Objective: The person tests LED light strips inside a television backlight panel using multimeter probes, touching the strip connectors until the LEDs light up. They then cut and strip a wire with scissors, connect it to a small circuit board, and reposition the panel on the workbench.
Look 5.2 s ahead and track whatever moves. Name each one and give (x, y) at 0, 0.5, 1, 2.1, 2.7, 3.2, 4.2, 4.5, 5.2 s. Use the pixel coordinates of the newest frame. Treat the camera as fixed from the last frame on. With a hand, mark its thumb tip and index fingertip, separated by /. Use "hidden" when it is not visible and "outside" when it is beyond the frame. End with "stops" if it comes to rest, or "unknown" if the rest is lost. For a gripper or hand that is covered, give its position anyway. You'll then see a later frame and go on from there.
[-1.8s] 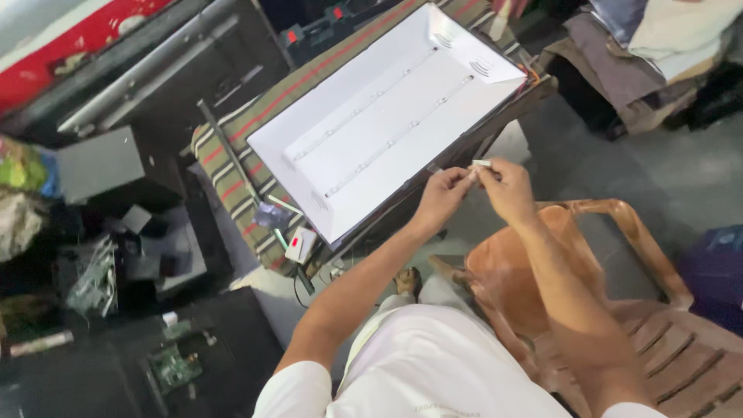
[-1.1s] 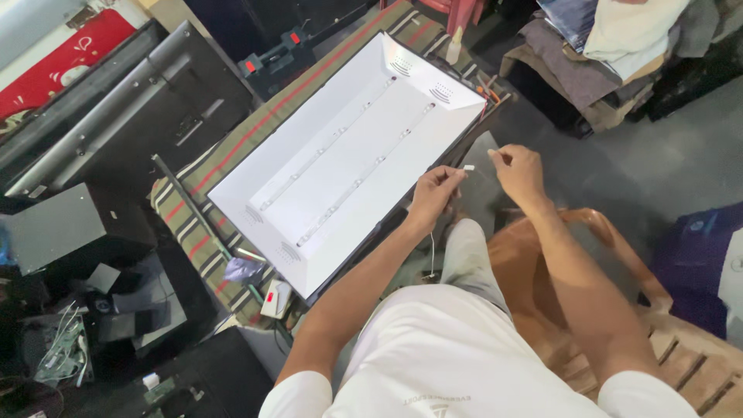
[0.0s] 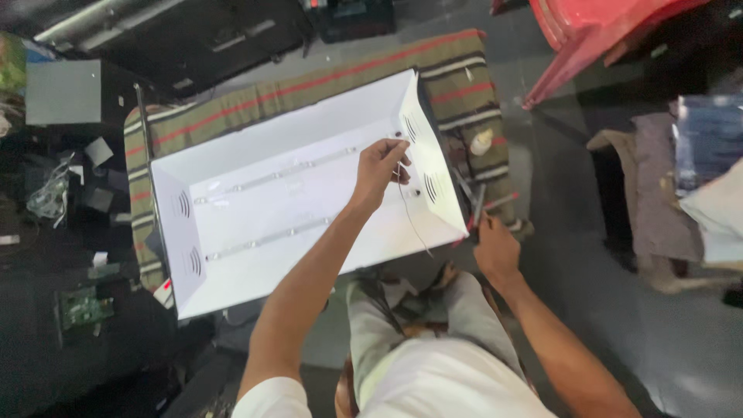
orange-handled scissors: (478, 211) (521, 267) (562, 262) (429, 213) (418, 209) (424, 207) (432, 213) (436, 216) (441, 218)
thin white wire: (405, 207) (402, 193) (387, 203) (380, 208) (379, 205) (382, 207) (385, 215) (388, 218) (395, 224)
small green circuit board: hidden (431, 257) (421, 258) (401, 272) (396, 271) (398, 271) (396, 275) (396, 278) (402, 277)
left hand: (404, 144)/(407, 149) (403, 124)/(410, 122) (392, 139)/(396, 111) (390, 158)/(402, 132) (378, 151)/(388, 124) (391, 155)/(401, 127) (400, 169)/(412, 139) (408, 174)/(423, 145) (416, 189)/(430, 152)
right hand: (484, 238)/(483, 213) (529, 290)/(530, 264) (540, 270)/(534, 254) (433, 228)/(425, 202) (422, 225)/(416, 197) (428, 222)/(423, 197) (437, 224)/(431, 209) (442, 229)/(433, 208) (449, 232)/(438, 209)

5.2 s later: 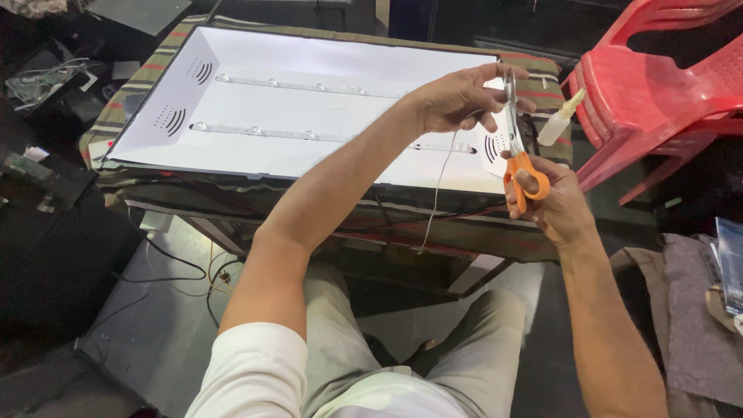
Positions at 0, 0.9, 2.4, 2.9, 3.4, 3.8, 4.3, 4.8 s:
orange-handled scissors: (517, 151) (521, 160) (563, 218) (481, 177) (468, 184) (436, 145) (465, 125) (448, 188)
thin white wire: (441, 171) (446, 175) hidden hidden (444, 162) (415, 173) (408, 117) (374, 85)
small green circuit board: (419, 253) (419, 254) hidden hidden (448, 282) (442, 232) (446, 167) (449, 111)
left hand: (496, 110)/(523, 78) (504, 129)/(527, 118) unknown
right hand: (522, 171)/(505, 158) (524, 177)/(506, 167) (528, 243)/(545, 213) (449, 194)/(467, 170) (458, 214)/(452, 190) (423, 174)/(422, 148) (455, 147)/(466, 104) (455, 207)/(433, 198)

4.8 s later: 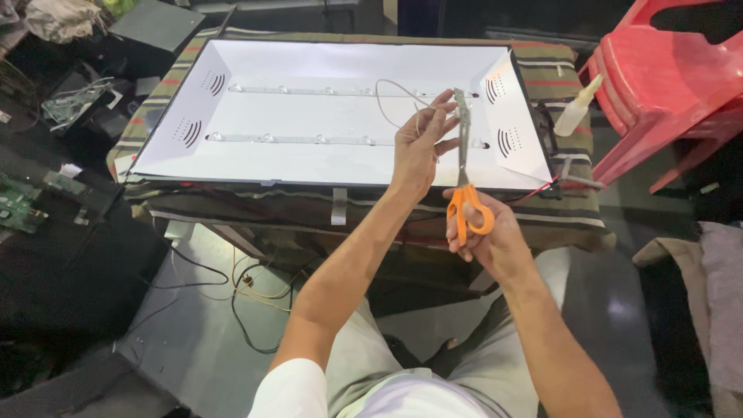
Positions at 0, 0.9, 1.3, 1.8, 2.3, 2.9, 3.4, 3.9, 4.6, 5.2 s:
orange-handled scissors: (463, 186) (465, 186) (472, 181) (470, 182) (467, 184) (604, 221) (586, 223) (572, 193) (569, 198) (569, 198)
thin white wire: (383, 85) (390, 95) (400, 104) (398, 109) (403, 111) (353, 102) (410, 184) (410, 196) (417, 243) (370, 243)
small green circuit board: (461, 106) (476, 120) (487, 125) (485, 129) (485, 130) (437, 146) (464, 230) (466, 252) (469, 280) (590, 234)
left hand: (440, 113)/(452, 109) (452, 125)/(465, 122) (463, 136)/(477, 132) (458, 137)/(473, 136) (454, 135)/(470, 135) (411, 143)/(422, 147) (461, 244)/(468, 234) (461, 249)/(470, 244) (452, 270)/(463, 275) (415, 269)/(422, 266)
right hand: (470, 205)/(448, 197) (470, 202)/(449, 196) (475, 198)/(459, 198) (471, 199)/(456, 200) (470, 202)/(453, 202) (589, 250)/(615, 228) (586, 247)/(612, 234) (566, 205)/(581, 196) (515, 278)/(539, 265) (602, 243)/(601, 240)

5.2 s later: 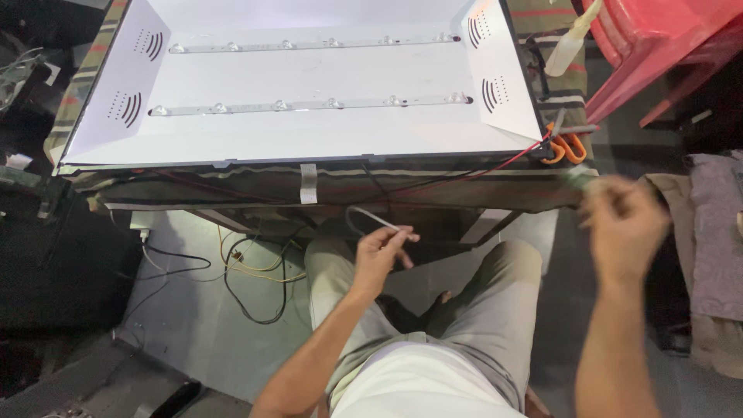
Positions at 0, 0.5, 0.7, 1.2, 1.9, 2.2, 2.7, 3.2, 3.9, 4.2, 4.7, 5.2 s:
thin white wire: (353, 210) (352, 124) (357, 55) outside (368, 10) (373, 32) (365, 28) (342, 3) (271, 66) (276, 71) (286, 69) (279, 57)
small green circuit board: (583, 181) (568, 99) hidden hidden hidden hidden hidden hidden hidden hidden hidden hidden
left hand: (402, 233)/(410, 229) (412, 162)/(419, 168) (439, 80)/(449, 85) (444, 8)/(437, 23) (278, 10)/(267, 7) (280, 29)/(270, 26) (262, 19)/(265, 22) (216, 14)/(227, 11) outside outside outside (395, 9)/(401, 0)
right hand: (595, 190)/(594, 187) (566, 103)/(583, 82) (557, 67)/(570, 59) (457, 19)/(460, 6) (462, 13)/(468, 10) (454, 40)/(460, 34) (461, 42)/(465, 39) outside outside outside outside outside

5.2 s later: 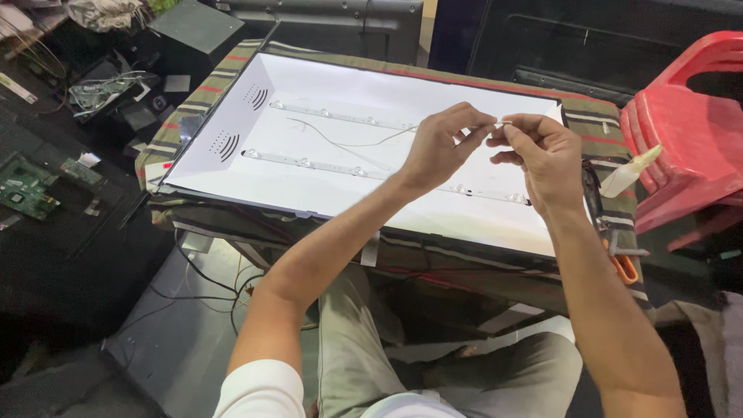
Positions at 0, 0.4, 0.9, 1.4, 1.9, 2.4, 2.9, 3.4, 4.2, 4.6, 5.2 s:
thin white wire: (377, 143) (385, 153) (390, 165) (386, 172) (391, 183) (401, 183) (416, 183) (420, 163) (427, 148) (460, 150) (455, 176)
left hand: (488, 129)/(495, 124) (491, 140)/(499, 140) (495, 156)/(498, 162) (490, 150)/(493, 153) (489, 168)/(502, 164) (498, 181)/(500, 157) (488, 178)/(489, 169) (521, 188)/(526, 195) (512, 182)/(525, 186) (453, 148)/(465, 148) (355, 134)/(365, 133)
right hand: (513, 127)/(505, 123) (518, 138)/(512, 138) (521, 152)/(515, 152) (518, 153)/(510, 154) (527, 168)/(521, 169) (541, 178)/(533, 179) (555, 173)/(552, 177) (539, 196)/(540, 195) (552, 200)/(546, 208) (554, 210)/(551, 219) (596, 237)/(594, 251)

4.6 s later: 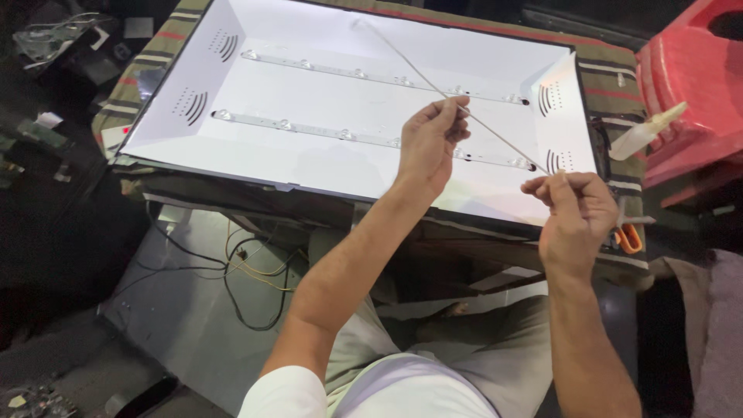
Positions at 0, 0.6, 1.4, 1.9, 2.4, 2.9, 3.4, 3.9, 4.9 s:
thin white wire: (459, 106) (451, 136) (460, 141) (460, 140) (489, 198) (456, 183) (387, 166) (383, 161) (382, 160)
left hand: (451, 103)/(464, 102) (340, 86)/(352, 86) (306, 98)/(317, 99) (317, 98)/(325, 97) (345, 94)/(356, 79) (380, 76)/(351, 23) (500, 154)/(506, 154) (490, 175)/(489, 181) (483, 187)/(481, 193)
right hand: (559, 175)/(555, 184) (601, 202)/(597, 217) (611, 205)/(608, 202) unknown

